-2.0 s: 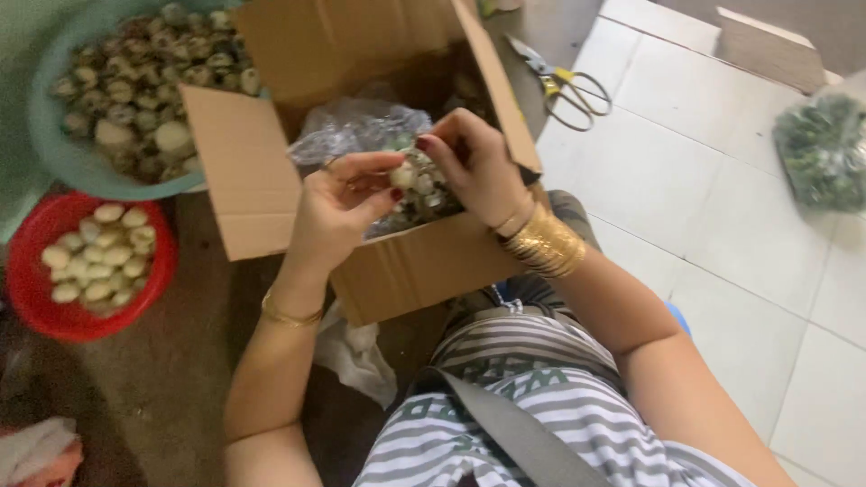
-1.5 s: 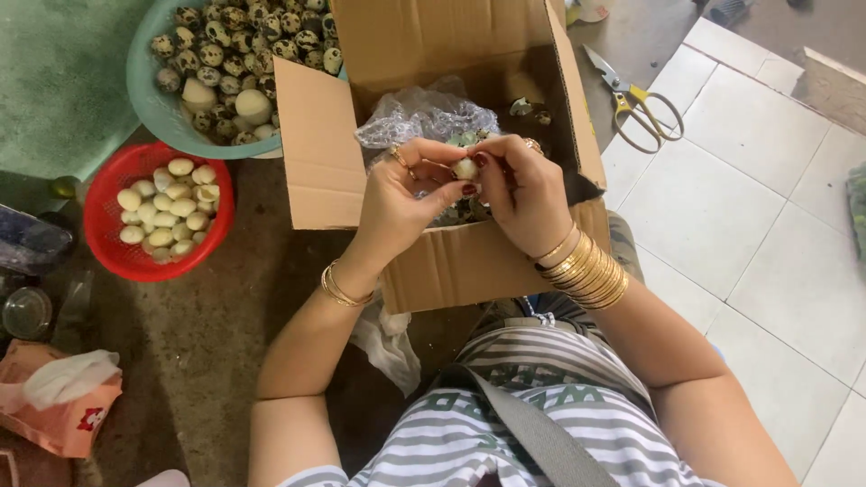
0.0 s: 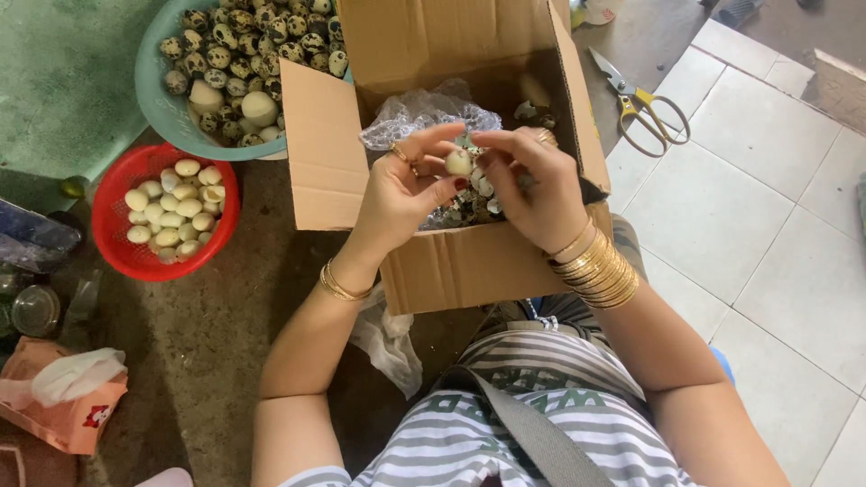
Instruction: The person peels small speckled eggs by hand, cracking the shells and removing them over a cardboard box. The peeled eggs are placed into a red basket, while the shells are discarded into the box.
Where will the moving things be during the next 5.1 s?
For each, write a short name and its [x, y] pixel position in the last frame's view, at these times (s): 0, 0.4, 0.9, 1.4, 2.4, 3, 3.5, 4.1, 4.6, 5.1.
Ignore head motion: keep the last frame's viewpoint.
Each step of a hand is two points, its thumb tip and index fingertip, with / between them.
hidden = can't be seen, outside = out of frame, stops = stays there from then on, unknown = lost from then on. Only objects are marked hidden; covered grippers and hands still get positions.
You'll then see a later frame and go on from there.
left hand: [466, 182]/[458, 128] [468, 190]/[462, 136] [469, 192]/[463, 151] [471, 191]/[454, 162] [458, 177]/[452, 147] [452, 163]/[453, 148] [460, 176]/[462, 155] [454, 168]/[457, 136] stops
right hand: [484, 158]/[470, 144] [491, 155]/[473, 153] [499, 139]/[491, 141] [482, 161]/[466, 157] [478, 162]/[469, 151] [471, 166]/[460, 152] [498, 140]/[483, 142] [476, 151]/[470, 138] [492, 143]/[479, 147] [497, 140]/[489, 153]

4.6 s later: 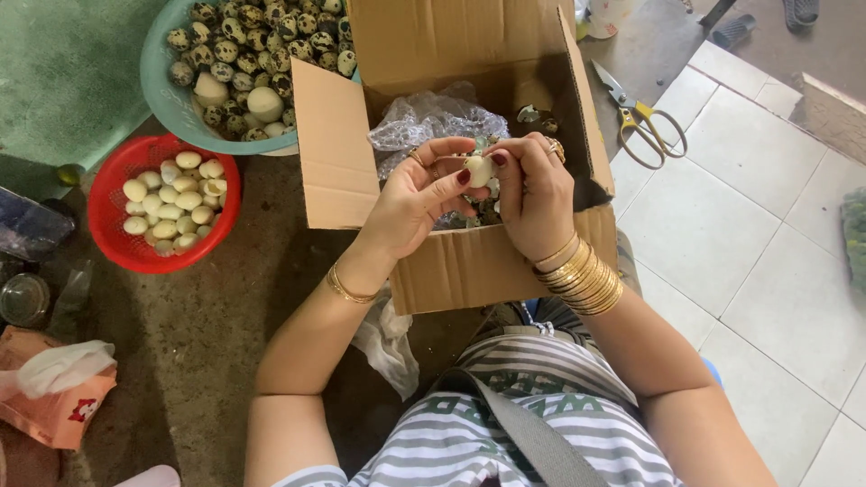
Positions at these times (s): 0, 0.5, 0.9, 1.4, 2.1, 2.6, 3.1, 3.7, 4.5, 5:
small quail egg: [478, 170] [471, 168] [470, 163] [454, 160] hidden hidden hidden hidden hidden hidden
small quail egg: hidden hidden hidden hidden hidden hidden hidden [299, 129] [468, 173] [464, 165]
left hand: [465, 176]/[470, 146] [463, 175]/[464, 147] [473, 181]/[464, 149] [444, 166]/[460, 138] [164, 107]/[147, 91] unknown
right hand: [502, 150]/[488, 154] [507, 147]/[498, 160] [513, 140]/[500, 158] [538, 121]/[517, 120] [506, 155]/[518, 166] [500, 180]/[501, 183] [497, 181]/[501, 186] [496, 186]/[487, 181] [486, 162]/[477, 159] [477, 157]/[462, 148]

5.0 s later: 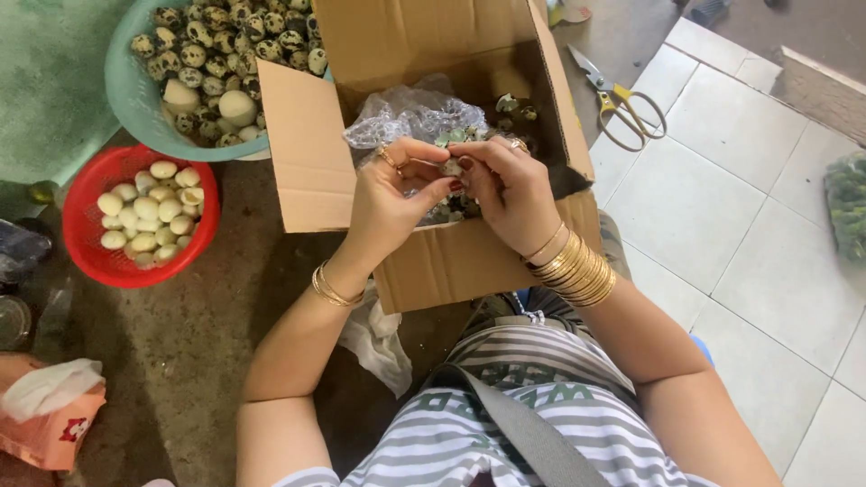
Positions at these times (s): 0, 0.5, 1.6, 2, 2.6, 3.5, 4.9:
left hand: [457, 184]/[447, 156] [452, 180]/[436, 149] [451, 183]/[440, 149] [457, 183]/[445, 150] [457, 186]/[443, 133] [426, 154]/[426, 118] [444, 184]/[416, 98]
right hand: [464, 159]/[449, 151] [467, 148]/[454, 144] [456, 161]/[447, 146] [460, 159]/[447, 147] [472, 150]/[463, 154] [435, 176]/[433, 155] [465, 156]/[455, 158]

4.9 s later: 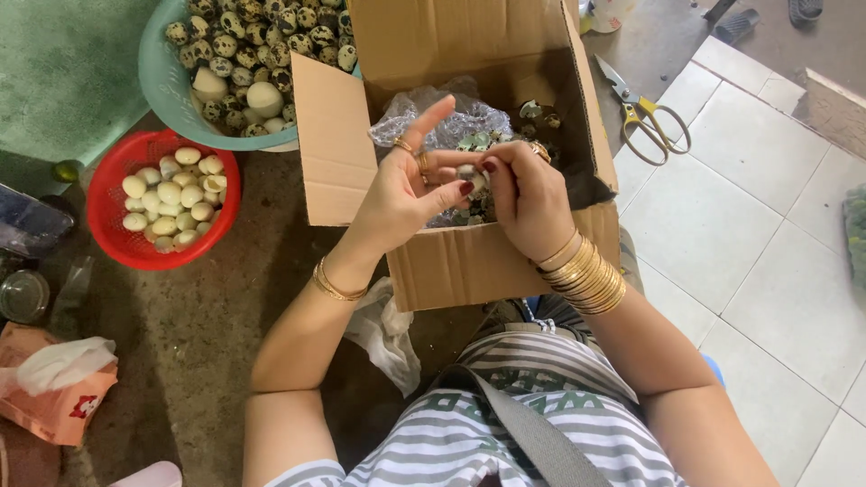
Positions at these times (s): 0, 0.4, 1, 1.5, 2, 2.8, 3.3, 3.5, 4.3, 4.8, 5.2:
left hand: [470, 187]/[448, 101] [466, 190]/[440, 101] [472, 190]/[455, 112] [462, 177]/[449, 111] [463, 179]/[449, 110] [468, 184]/[453, 112] [460, 177]/[439, 102] [463, 179]/[443, 103] [132, 134]/[115, 122] [216, 54]/[215, 53] [224, 75]/[218, 64]
right hand: [492, 160]/[482, 162] [488, 158]/[477, 151] [504, 154]/[493, 159] [487, 170]/[473, 159] [510, 145]/[501, 156] [500, 157]/[483, 155] [490, 157]/[490, 156] [497, 155]/[490, 158] [499, 164]/[529, 170] [512, 168]/[516, 160] [509, 173]/[514, 166]

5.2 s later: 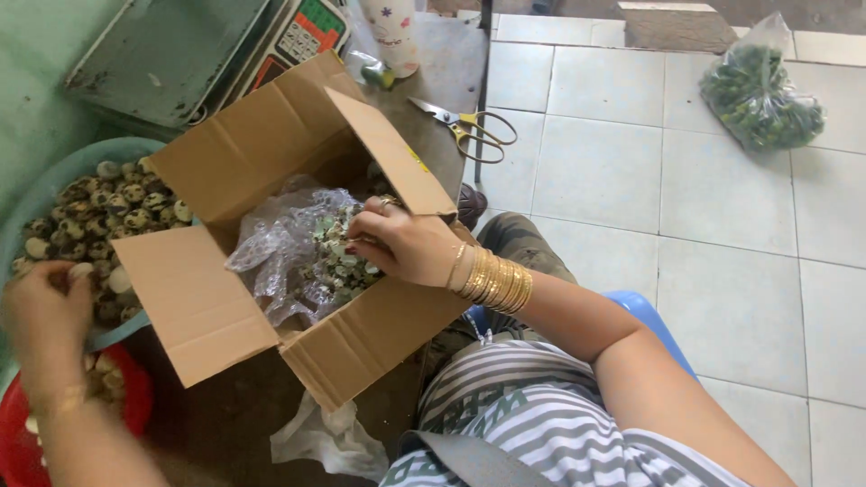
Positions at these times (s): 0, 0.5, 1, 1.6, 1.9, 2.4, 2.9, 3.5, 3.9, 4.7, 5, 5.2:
small quail egg: [80, 273] [276, 261] [314, 248] [326, 267] [329, 255] [323, 257] [321, 259] [325, 256] [319, 249] stops
left hand: [81, 276]/[72, 269] [270, 278]/[266, 244] [323, 266]/[304, 240] [332, 280]/[321, 248] [328, 276]/[312, 247] [331, 268]/[316, 244] [329, 274]/[317, 243] [330, 272]/[319, 239] [327, 261]/[310, 242] [328, 250]/[301, 239] [323, 251]/[299, 245] [325, 251]/[304, 235]
right hand: [350, 248]/[353, 238] [312, 293]/[290, 249] [329, 251]/[308, 233] [335, 259]/[326, 252] [342, 229]/[345, 225] [338, 246]/[328, 244] [340, 249]/[331, 248] [354, 217]/[354, 215] [333, 243]/[325, 242] [323, 242]/[317, 232] [325, 236]/[312, 236] [334, 221]/[327, 224]

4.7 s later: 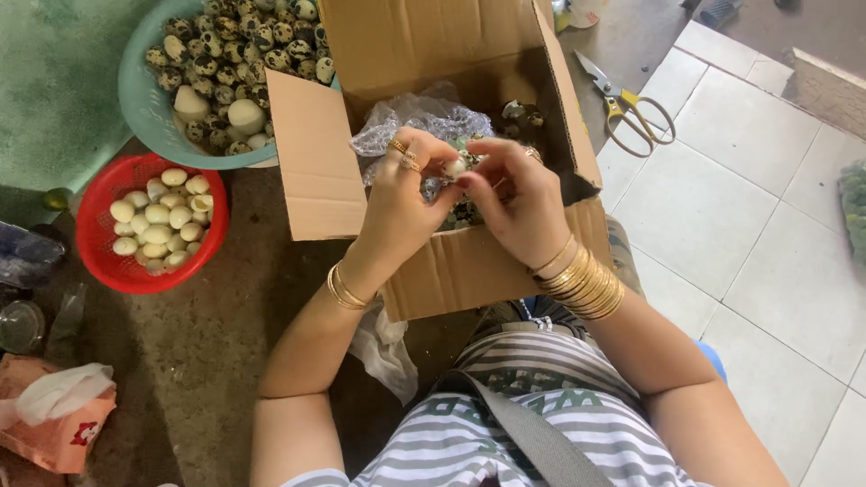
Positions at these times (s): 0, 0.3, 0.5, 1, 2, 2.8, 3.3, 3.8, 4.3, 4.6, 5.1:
small quail egg: [455, 168] [455, 171] [462, 168] [457, 155] [460, 164] [456, 158] [467, 166] [455, 153] [451, 150] hidden hidden
left hand: [467, 178]/[452, 156] [463, 177]/[449, 162] [470, 178]/[462, 154] [451, 156]/[451, 141] [456, 163]/[447, 141] [448, 158]/[448, 131] [457, 169]/[460, 134] [449, 161]/[449, 127] [444, 153]/[439, 111] [412, 144]/[414, 109] [107, 160]/[99, 165]
right hand: [470, 169]/[470, 156] [476, 163]/[464, 158] [489, 153]/[480, 153] [486, 146]/[482, 137] [488, 160]/[465, 139] [485, 149]/[472, 138] [496, 150]/[483, 150] [496, 152]/[485, 133] [484, 152]/[475, 140] [503, 137]/[488, 121] [500, 139]/[512, 146]

